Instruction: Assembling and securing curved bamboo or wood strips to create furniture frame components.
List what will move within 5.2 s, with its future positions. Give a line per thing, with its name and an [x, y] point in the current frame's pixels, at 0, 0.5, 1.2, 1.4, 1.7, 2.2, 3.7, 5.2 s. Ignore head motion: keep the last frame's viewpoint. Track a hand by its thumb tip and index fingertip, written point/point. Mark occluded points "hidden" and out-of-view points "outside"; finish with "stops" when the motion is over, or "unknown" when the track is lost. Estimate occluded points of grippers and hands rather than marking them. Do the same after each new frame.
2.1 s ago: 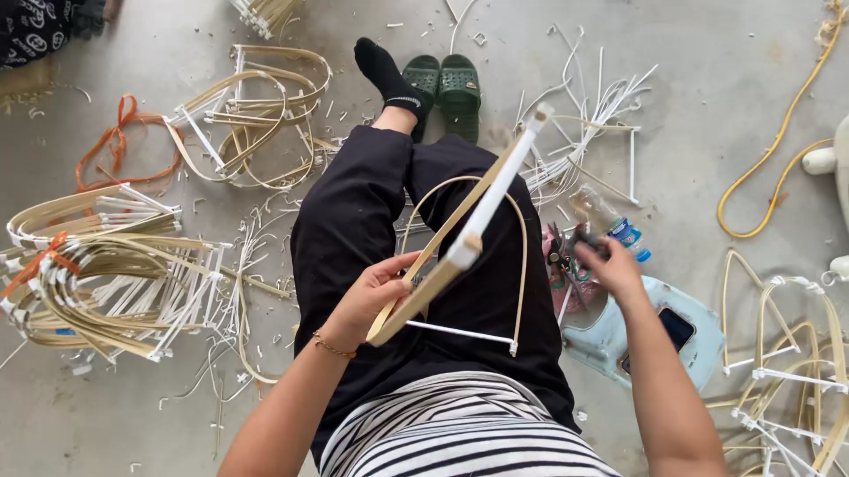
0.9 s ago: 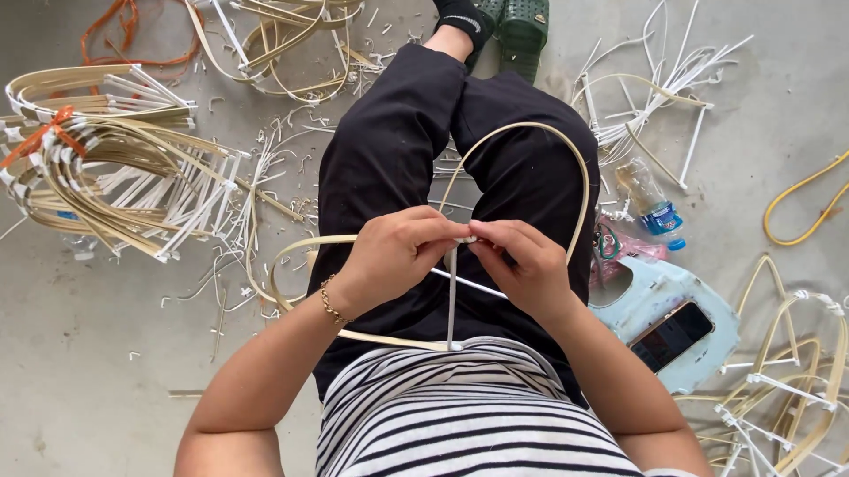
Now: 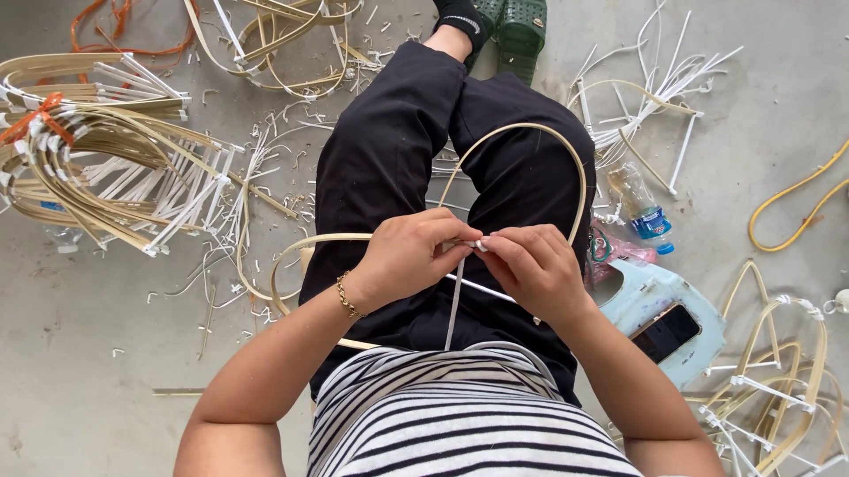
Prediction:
left hand: [470, 247]/[475, 240] [483, 250]/[479, 245] [472, 257]/[499, 251] [472, 255]/[500, 250] [480, 259]/[499, 252] [487, 264]/[493, 254] [487, 269]/[484, 264] [479, 261]/[483, 255]
right hand: [481, 251]/[487, 241] [522, 261]/[507, 270] [514, 264]/[513, 262] [524, 242]/[515, 248] [522, 246]/[513, 251] [505, 212]/[500, 216] [498, 228]/[489, 236] [498, 265]/[501, 253]

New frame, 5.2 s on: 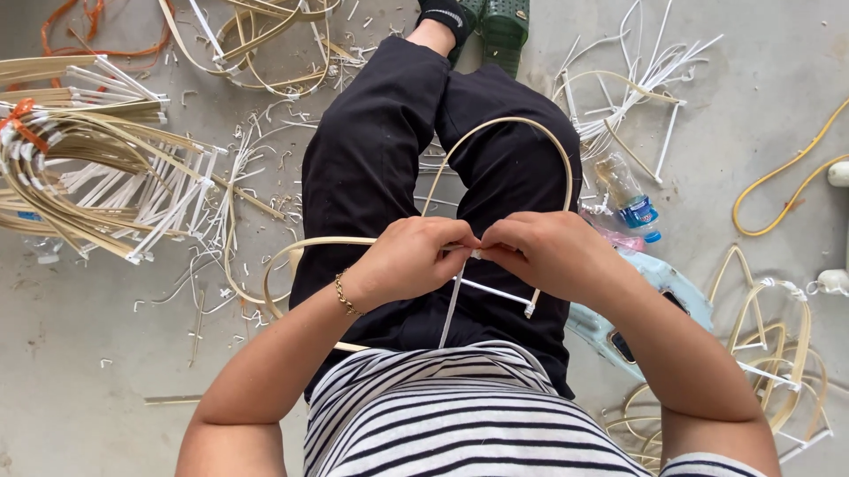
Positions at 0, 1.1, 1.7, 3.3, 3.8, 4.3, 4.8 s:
arched bamboo frame with white crossbar: [356, 285] [356, 284] [348, 290] hidden hidden hidden [447, 198]
green-handled scissors: [587, 235] [587, 235] [587, 235] [609, 225] [592, 239] [634, 213] [590, 204]
left hand: [467, 254]/[471, 249] [462, 251]/[472, 243] [441, 259]/[463, 250] unknown
right hand: [486, 258]/[488, 245] [484, 249]/[474, 242] [462, 253]/[460, 248] [609, 238]/[618, 230] [607, 247]/[617, 240] [665, 223]/[668, 208] [593, 210]/[596, 183]

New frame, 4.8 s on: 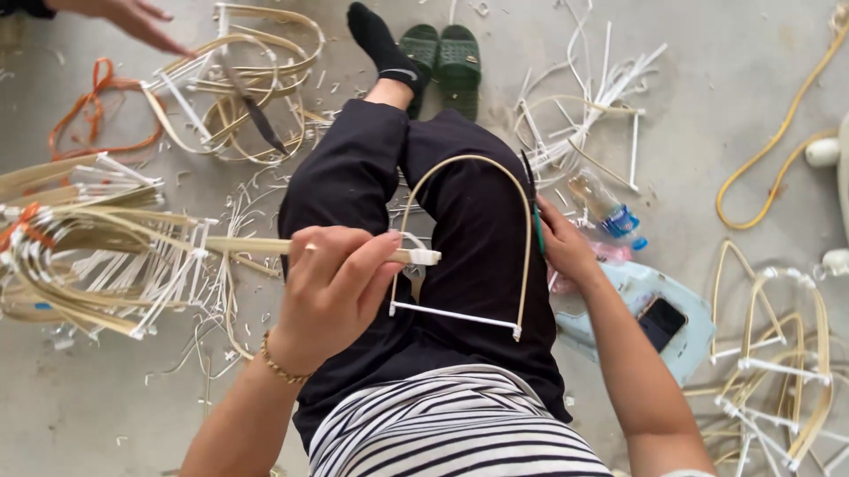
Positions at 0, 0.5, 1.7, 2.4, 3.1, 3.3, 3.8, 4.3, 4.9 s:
arched bamboo frame with white crossbar: [318, 248] [313, 235] [89, 370] [137, 243] [175, 197] [267, 129] [336, 118] [302, 129] [473, 175]
arched bamboo frame with white crossbar: [464, 245] [464, 245] [451, 244] [363, 176] [377, 205] stops
green-handled scissors: [536, 212] [513, 282] hidden hidden hidden hidden hidden hidden hidden
wooden-handled knife: [249, 103] [249, 103] [249, 103] [249, 103] [302, 104] [322, 104] [408, 218] [373, 164] [375, 130]
left hand: [397, 262]/[395, 240] [417, 282]/[403, 279] outside [126, 145]/[123, 122] [151, 126]/[161, 108] [166, 116]/[170, 101] [200, 104]/[198, 80] [234, 115]/[186, 76] [397, 214]/[415, 189]
right hand: [536, 218]/[534, 192] [505, 310]/[500, 254] [493, 219]/[494, 186] [371, 145]/[360, 114] [315, 149]/[310, 145] [315, 98]/[318, 100] [439, 193]/[428, 200] [440, 161]/[428, 143] [443, 154]/[426, 155]

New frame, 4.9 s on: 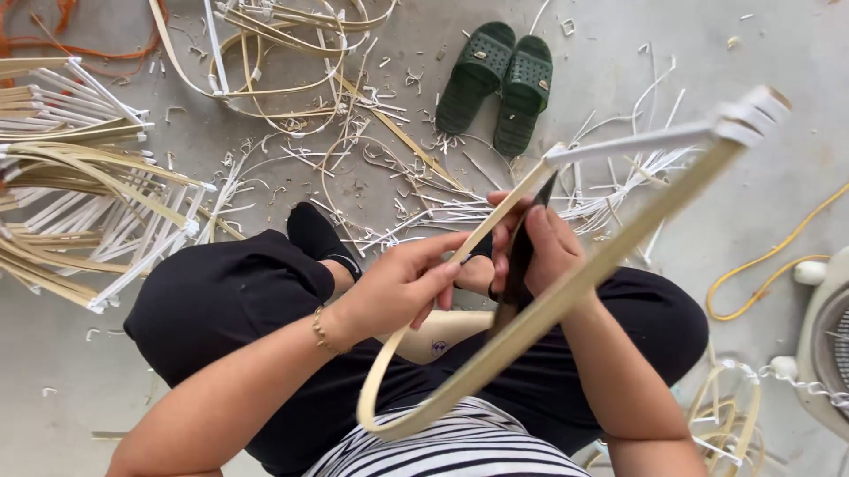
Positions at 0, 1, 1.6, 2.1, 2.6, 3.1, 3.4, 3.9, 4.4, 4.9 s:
arched bamboo frame with white crossbar: [557, 265] [542, 290] [480, 248] [405, 209] [381, 190] [134, 283] [145, 185] [141, 151] [308, 165] [499, 227]
arched bamboo frame with white crossbar: [378, 186] [378, 186] [378, 186] [378, 186] [378, 186] [378, 186] [378, 186] [378, 186] [430, 162] outside
wooden-handled knife: [523, 258] [563, 249] [580, 245] [582, 182] [605, 155] [426, 213] [329, 148] outside outside hidden
left hand: [455, 273]/[479, 242] [450, 273]/[469, 255] [445, 269]/[465, 252] [434, 265]/[456, 250] [419, 256]/[442, 235] [263, 210]/[229, 153] [225, 224]/[268, 187] [245, 221]/[267, 186] [359, 226]/[378, 220] [351, 239]/[380, 175]
right hand: [526, 217]/[501, 201] [495, 262]/[473, 216] [503, 251]/[480, 203] [510, 219]/[523, 173] [554, 187]/[557, 161] [449, 170]/[446, 175] [362, 124]/[361, 131] [356, 63]/[360, 52] [476, 153]/[479, 142] outside

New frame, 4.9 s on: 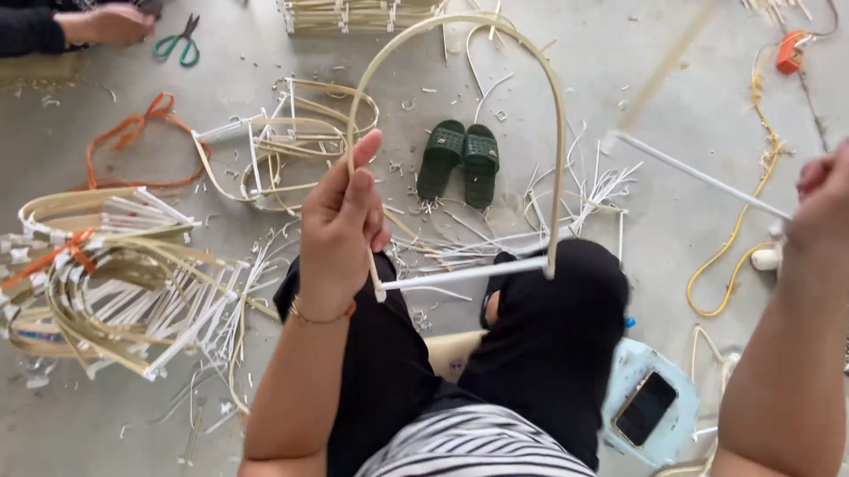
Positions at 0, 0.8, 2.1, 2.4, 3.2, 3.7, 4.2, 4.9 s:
arched bamboo frame with white crossbar: [458, 159] [425, 252] [435, 226] [435, 225] [428, 234] [432, 237] [428, 233] [438, 243]
arched bamboo frame with white crossbar: [723, 106] [422, 243] [428, 222] [430, 222] [430, 229] [430, 233] [428, 229] [436, 241]
left hand: [367, 179]/[379, 143] [371, 274]/[347, 234] [363, 263]/[349, 214] [366, 262]/[352, 213] [358, 264]/[350, 216] [360, 261]/[352, 215] [353, 261]/[346, 214] [364, 258]/[344, 215]
right hand: [837, 161]/[811, 168] [491, 263]/[488, 233] [499, 253]/[499, 213] [498, 255]/[498, 214] [495, 266]/[493, 225] [495, 268]/[495, 224] [494, 262]/[495, 228] [520, 271]/[515, 253]

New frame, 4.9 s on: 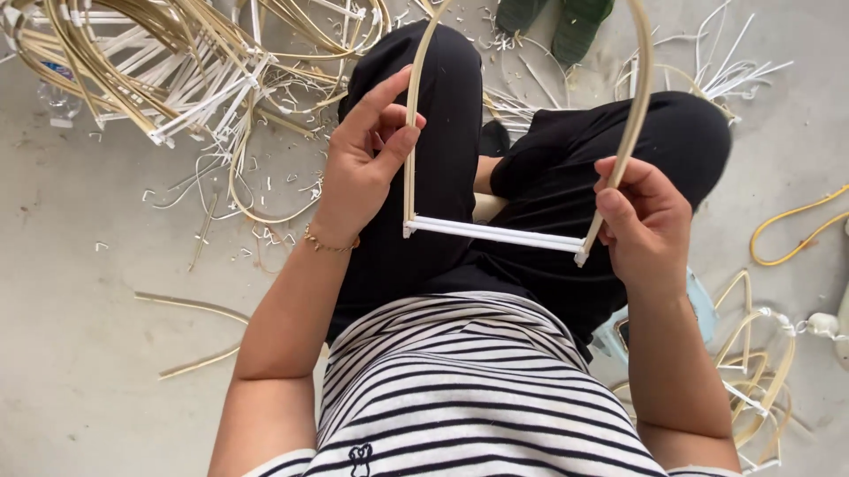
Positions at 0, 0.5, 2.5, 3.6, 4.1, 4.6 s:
arched bamboo frame with white crossbar: [517, 133] [506, 119] [466, 177] stops
arched bamboo frame with white crossbar: [517, 127] [506, 113] [463, 169] stops
long white binding strip: hidden hidden [639, 156] [701, 118] [610, 101] [432, 4]
left hand: [419, 134]/[406, 71] [417, 135]/[421, 106] unknown
right hand: [607, 192]/[606, 168] [553, 166]/[562, 149] [648, 156]/[638, 164] outside [835, 202]/[831, 194] [590, 265]/[615, 252]

